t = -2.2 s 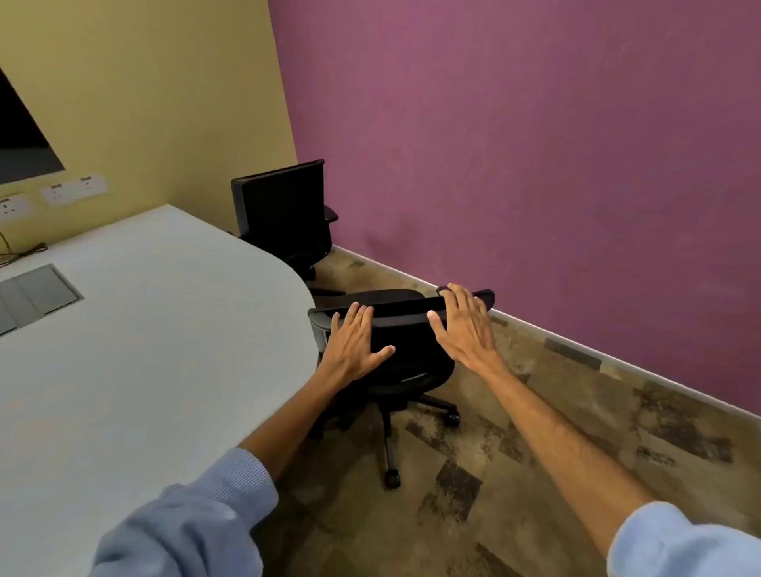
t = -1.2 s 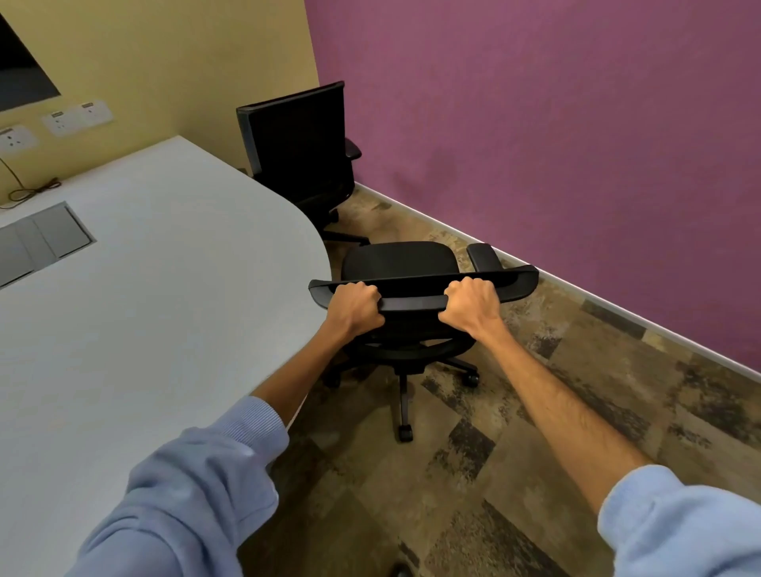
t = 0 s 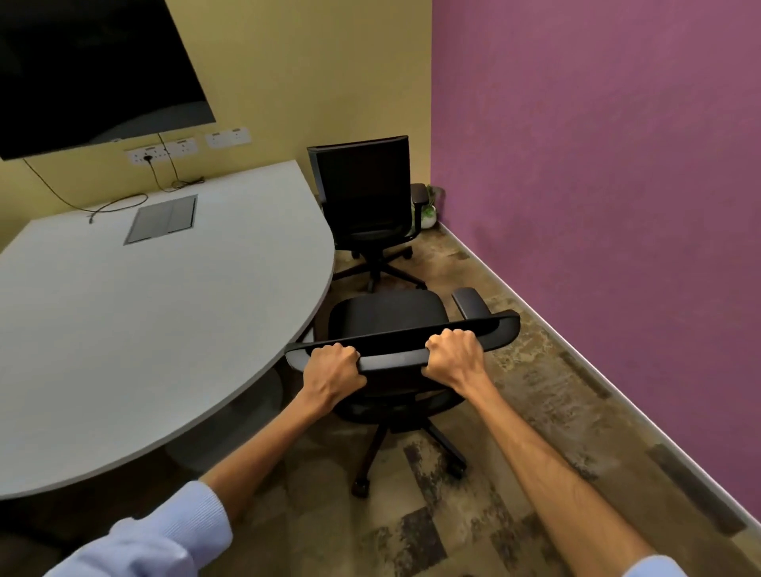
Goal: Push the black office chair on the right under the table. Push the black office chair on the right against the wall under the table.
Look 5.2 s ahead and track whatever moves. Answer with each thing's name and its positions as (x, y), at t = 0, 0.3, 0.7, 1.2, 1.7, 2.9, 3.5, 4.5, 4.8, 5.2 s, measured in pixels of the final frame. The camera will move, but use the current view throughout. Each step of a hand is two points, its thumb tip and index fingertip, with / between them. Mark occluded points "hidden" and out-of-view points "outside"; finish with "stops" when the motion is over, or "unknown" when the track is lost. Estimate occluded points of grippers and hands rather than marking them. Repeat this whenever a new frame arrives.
black office chair: (398, 375) (424, 356) (455, 332) (483, 324) (470, 308) (396, 296) (374, 292) (345, 296) (345, 258) (345, 258)
left hand: (352, 377)/(344, 376) (393, 355)/(386, 355) (442, 331)/(435, 333) (505, 315)/(493, 318) (501, 290)/(491, 295) (427, 263)/(418, 269) (398, 256)/(390, 262) (364, 242)/(355, 250) (368, 175)/(345, 182) (370, 143)/(348, 136)
right hand: (434, 368)/(443, 364) (463, 335)/(470, 329) (498, 307)/(498, 300) (545, 286)/(544, 277) (520, 264)/(522, 256) (435, 239)/(434, 229) (414, 233)/(411, 222) (369, 222)/(367, 221) (365, 184)/(358, 182) (372, 138)/(376, 132)

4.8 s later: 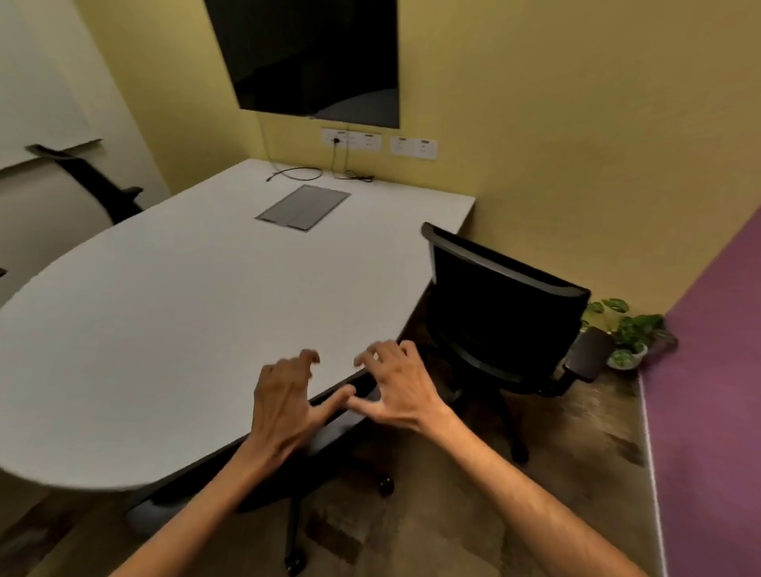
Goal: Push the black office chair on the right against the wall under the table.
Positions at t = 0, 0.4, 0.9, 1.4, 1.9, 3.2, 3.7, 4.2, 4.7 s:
black office chair: (499, 321) (499, 321) (499, 321) (487, 316) (510, 321) (535, 277) (542, 252) (535, 222) (525, 206)
left hand: (349, 388)/(317, 366) (457, 296)/(437, 259) (486, 280)/(471, 249) (457, 263)/(452, 262) (492, 278)/(486, 276) (544, 257)/(548, 253) (552, 235)/(555, 235) (534, 216)/(538, 215) (515, 207)/(518, 207)
right hand: (343, 393)/(361, 366) (476, 284)/(503, 272) (508, 282)/(533, 275) (522, 290)/(526, 288) (568, 297)/(570, 288) (583, 240)/(575, 239) (569, 218)/(563, 217) (542, 198)/(538, 197) (521, 189)/(520, 188)

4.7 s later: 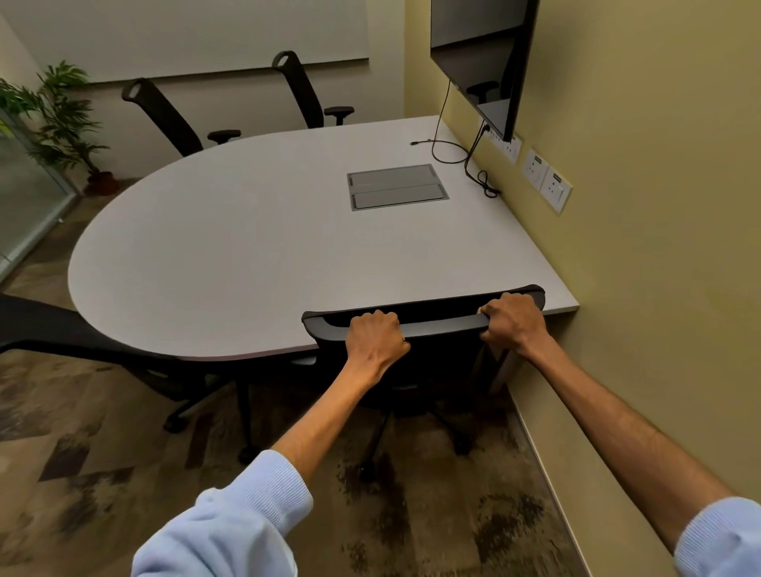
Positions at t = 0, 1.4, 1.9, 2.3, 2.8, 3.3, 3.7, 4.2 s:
black office chair: (428, 355) (481, 354) stops
left hand: (393, 340)/(385, 343) (192, 332)/(125, 300) outside outside outside outside outside outside
right hand: (487, 331)/(493, 329) (274, 302)/(297, 252) outside outside outside outside outside outside

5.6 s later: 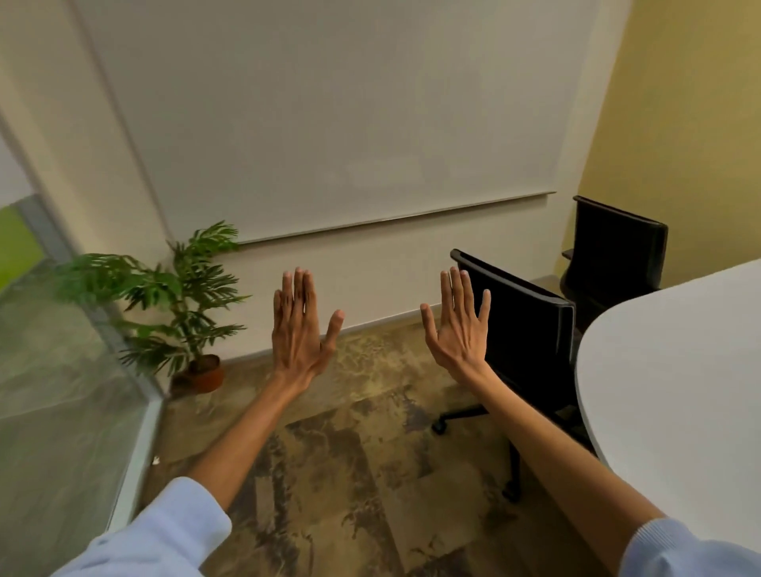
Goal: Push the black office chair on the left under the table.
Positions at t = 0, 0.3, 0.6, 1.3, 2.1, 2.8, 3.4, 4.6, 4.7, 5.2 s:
black office chair: (523, 345) (523, 345) (523, 345) (523, 345) (495, 329) (487, 322) (518, 327) (535, 324) stops
left hand: (338, 311)/(306, 276) (368, 253)/(347, 226) (394, 230)/(380, 207) (461, 251)/(465, 248) (460, 261)/(459, 258) (461, 246)/(463, 247) (512, 243)/(511, 244) (539, 243)/(540, 242) (540, 244)/(541, 241) (538, 249)/(541, 243)
right hand: (427, 306)/(449, 274) (441, 257)/(463, 233) (457, 238)/(478, 219) (487, 256)/(507, 251) (493, 269)/(486, 276) (468, 251)/(455, 257) (498, 246)/(484, 248) (524, 239)/(508, 244) stops

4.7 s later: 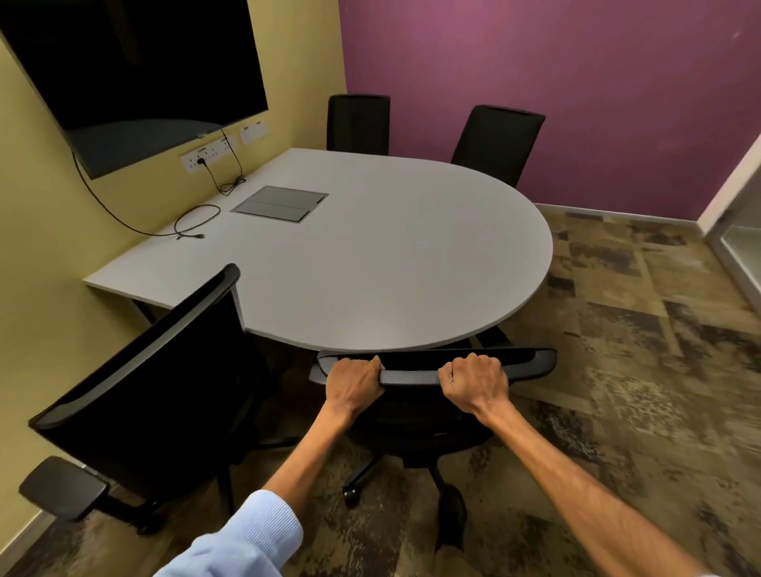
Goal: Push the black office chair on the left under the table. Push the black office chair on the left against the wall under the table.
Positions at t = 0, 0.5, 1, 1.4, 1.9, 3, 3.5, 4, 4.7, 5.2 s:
black office chair: (419, 402) (420, 400) (426, 378) (412, 362) (402, 358) (315, 369) stops
black office chair: (155, 407) (155, 407) (155, 407) (155, 407) (155, 407) (203, 384) (209, 393) (192, 411) (150, 429) (147, 425)
left hand: (372, 384)/(369, 382) (377, 388)/(370, 383) (387, 361)/(382, 354) (373, 351)/(369, 339) (369, 330)/(365, 329) (144, 377)/(113, 363) (117, 393)/(111, 399) (55, 419)/(51, 427) outside outside
right hand: (449, 362)/(468, 392) (450, 363)/(468, 390) (454, 336)/(473, 356) (435, 315)/(452, 333) (427, 306)/(440, 328) (205, 333)/(202, 316) (183, 343)/(189, 338) (137, 373)/(146, 370) (1, 415)/(6, 418) outside/(6, 403)

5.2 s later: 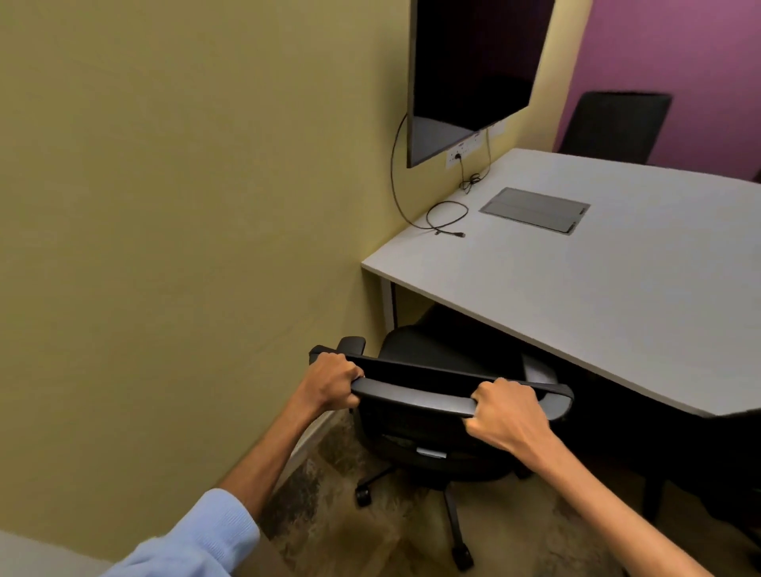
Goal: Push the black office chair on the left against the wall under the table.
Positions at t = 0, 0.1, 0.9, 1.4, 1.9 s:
black office chair: (428, 416) (407, 402) (374, 334) (407, 302) (425, 269)
left hand: (347, 393)/(342, 389) (338, 373)/(335, 370) (335, 307)/(336, 303) (369, 279)/(373, 275) (393, 247)/(394, 244)
right hand: (477, 417)/(493, 416) (463, 407)/(476, 409) (421, 347)/(422, 348) (446, 313)/(448, 313) (462, 278)/(463, 274)

